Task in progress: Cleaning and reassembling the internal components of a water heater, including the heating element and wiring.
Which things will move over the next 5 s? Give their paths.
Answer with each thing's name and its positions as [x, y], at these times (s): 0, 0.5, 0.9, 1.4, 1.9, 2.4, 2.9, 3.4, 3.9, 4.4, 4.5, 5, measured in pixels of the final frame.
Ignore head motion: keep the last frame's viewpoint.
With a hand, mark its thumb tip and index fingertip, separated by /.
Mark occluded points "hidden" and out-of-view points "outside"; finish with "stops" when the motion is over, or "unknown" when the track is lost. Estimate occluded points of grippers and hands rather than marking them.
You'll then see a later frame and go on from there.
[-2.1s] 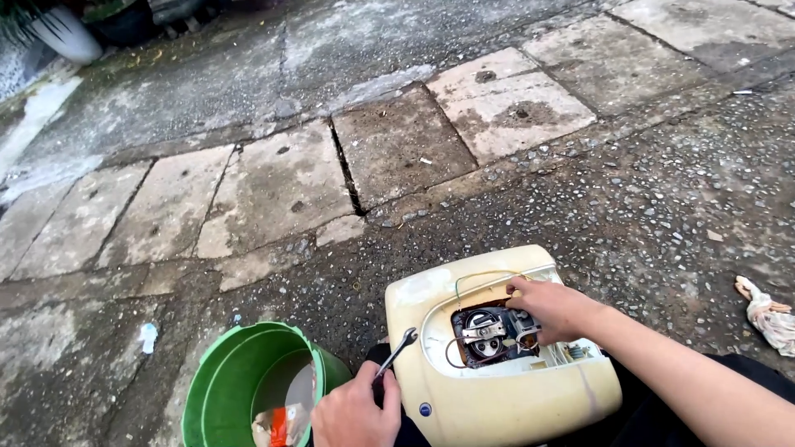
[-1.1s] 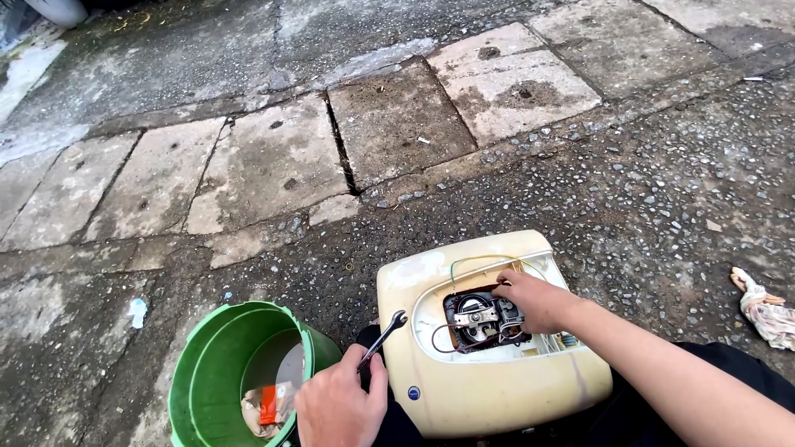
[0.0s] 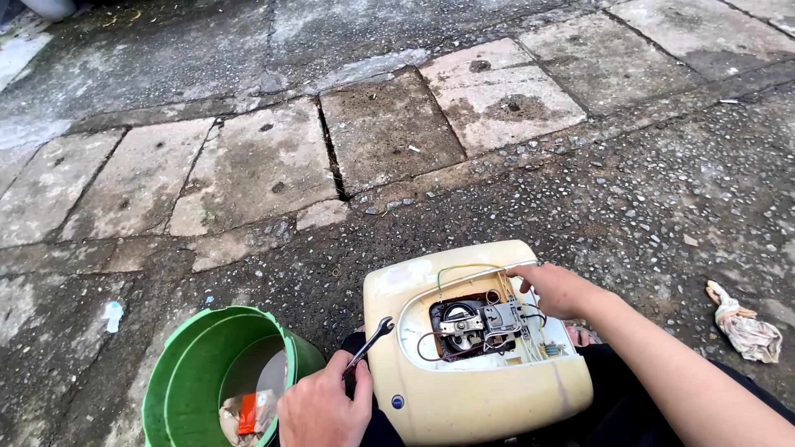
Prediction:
silver combination wrench: [365, 348] [359, 352] [349, 357] [356, 354] [358, 353] [359, 355] [358, 354] [359, 358] [356, 358] [358, 355] stops
right hand: [554, 301]/[511, 276] [546, 316]/[540, 305] [548, 317]/[553, 320] [550, 318]/[545, 318] [551, 321]/[544, 320] [548, 322]/[544, 325] [541, 313]/[536, 312] [543, 315]/[534, 314] [541, 315]/[533, 313] [539, 317]/[531, 314] [536, 317]/[529, 316] [533, 303]/[532, 312]

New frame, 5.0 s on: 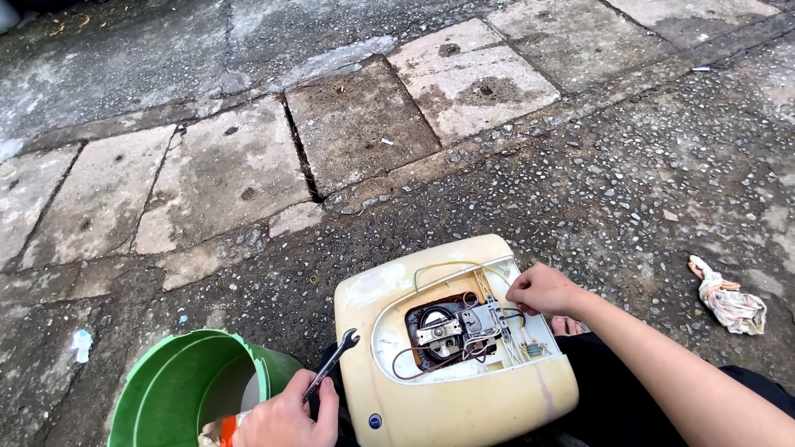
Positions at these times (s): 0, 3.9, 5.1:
silver combination wrench: [328, 366] hidden [529, 391]
right hand: [514, 299]/[514, 308] outside outside/[661, 426]

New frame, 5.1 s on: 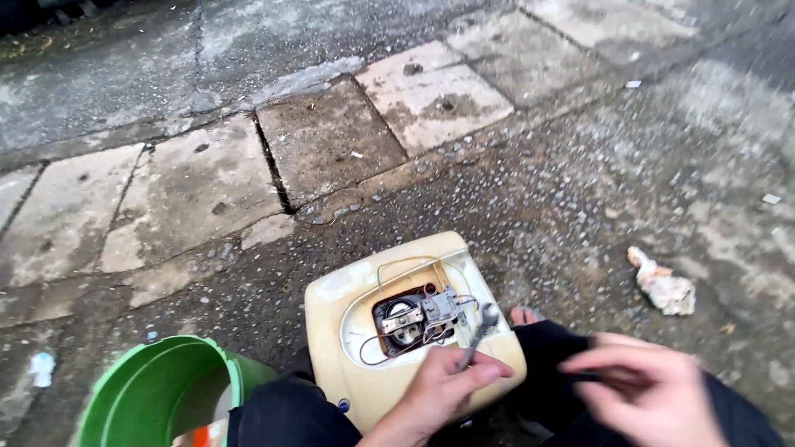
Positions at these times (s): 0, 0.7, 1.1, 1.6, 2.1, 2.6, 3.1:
silver combination wrench: [473, 348] [460, 307] [470, 310] [473, 313] [471, 316] [471, 315] [463, 303]
left hand: [490, 374]/[502, 379] [469, 329]/[469, 338] [463, 324]/[461, 334] [465, 325]/[456, 334] [461, 329]/[455, 334] [460, 330]/[455, 333] [456, 311]/[451, 307]
right hand: [605, 396]/[588, 376] [532, 309]/[495, 290] [512, 310]/[505, 295] [496, 322]/[493, 320] [491, 323]/[491, 327] stops

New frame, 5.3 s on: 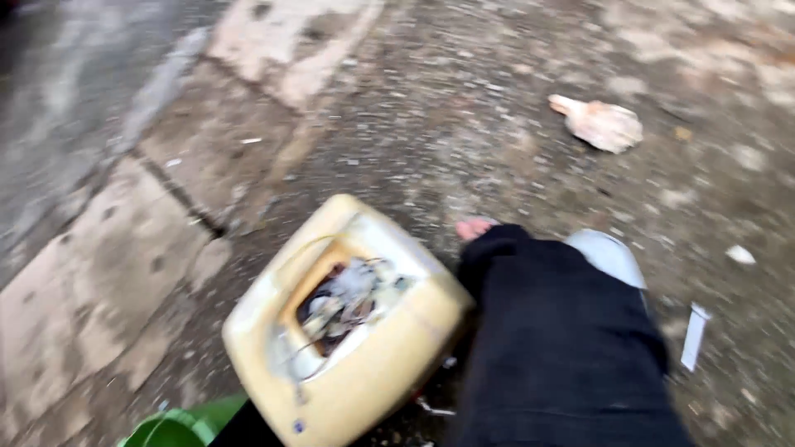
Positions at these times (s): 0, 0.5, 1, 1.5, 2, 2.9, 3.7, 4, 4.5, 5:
screwdriver with gray and black handle: hidden hidden [450, 367] [214, 359] [242, 332] [303, 330] [329, 301] [326, 292] [322, 275] [317, 258]

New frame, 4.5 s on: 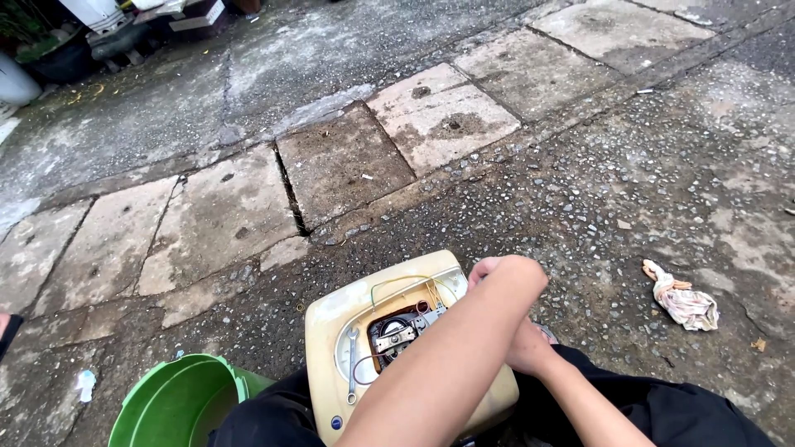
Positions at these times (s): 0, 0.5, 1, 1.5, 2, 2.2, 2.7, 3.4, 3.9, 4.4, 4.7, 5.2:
screwdriver with gray and black handle: [473, 318] [481, 303] hidden hidden hidden hidden hidden hidden hidden hidden hidden hidden
left hand: [524, 297]/[507, 306] [483, 273]/[454, 282] [527, 310]/[507, 303] [518, 305]/[505, 296] [527, 305]/[515, 288] [524, 284]/[496, 301] [493, 292]/[480, 294] [499, 309]/[494, 293] [482, 314]/[488, 293] [495, 297]/[490, 292] [491, 286]/[480, 285] [490, 296]/[487, 290]
right hand: [486, 335]/[489, 314] [488, 331]/[491, 332] [499, 337]/[496, 331] [516, 320]/[513, 308] [516, 321]/[527, 308] [505, 318]/[519, 305] [486, 321]/[495, 315] [497, 330]/[495, 315] [496, 327]/[485, 310] [480, 328]/[485, 324] [475, 328]/[481, 310] [485, 330]/[491, 329]

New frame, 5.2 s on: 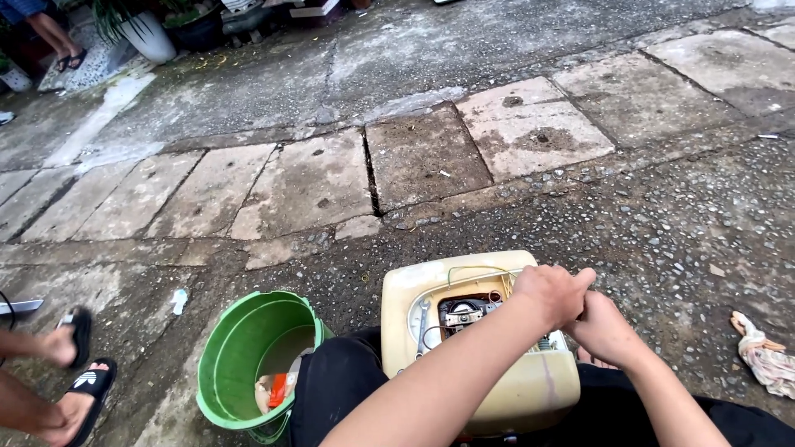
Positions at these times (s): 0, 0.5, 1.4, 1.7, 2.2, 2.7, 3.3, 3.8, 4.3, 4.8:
left hand: [575, 294]/[572, 289] [578, 292]/[570, 284] [574, 288]/[567, 281] [576, 280]/[563, 279] [578, 285]/[563, 280] [572, 301]/[569, 286] [576, 301]/[591, 276] [589, 307]/[571, 290] [586, 289]/[555, 289] [584, 307]/[569, 287]
right hand: [564, 325]/[570, 326] [570, 322]/[569, 316] [562, 318]/[571, 329] [562, 313]/[568, 314] [553, 312]/[558, 295] [562, 319]/[555, 310] [561, 321]/[559, 305] [567, 327]/[566, 325] [562, 330]/[566, 322] [566, 319]/[564, 316]

